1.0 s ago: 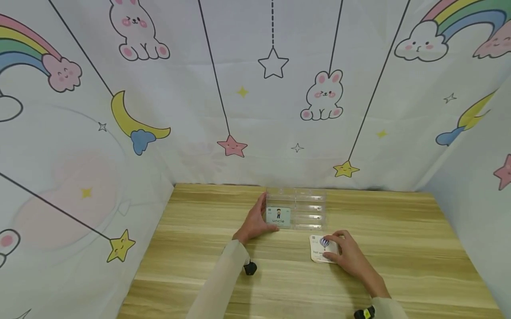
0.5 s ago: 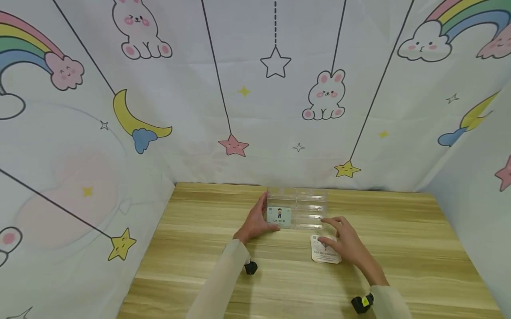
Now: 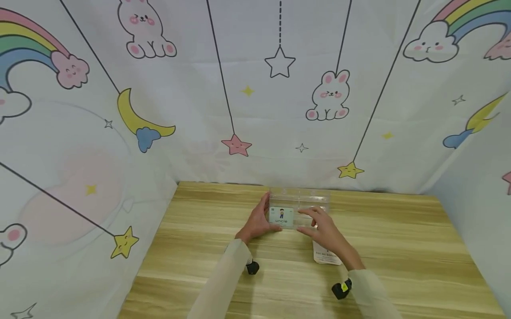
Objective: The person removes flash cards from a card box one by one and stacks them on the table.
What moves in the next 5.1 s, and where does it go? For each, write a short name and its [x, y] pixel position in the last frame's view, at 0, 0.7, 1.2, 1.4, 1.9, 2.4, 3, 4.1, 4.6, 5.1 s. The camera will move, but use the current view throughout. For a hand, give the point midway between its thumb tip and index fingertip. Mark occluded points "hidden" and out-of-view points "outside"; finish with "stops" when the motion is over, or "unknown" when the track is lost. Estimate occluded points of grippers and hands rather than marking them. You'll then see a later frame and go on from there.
pale green uncle flash card: [282, 217] [281, 217] [283, 216] [284, 215] [299, 218] [315, 224] [325, 238] [326, 248] stops
right hand: [292, 218] [280, 218] [282, 217] [283, 215] [296, 213] [312, 219] [324, 230] [325, 241] stops

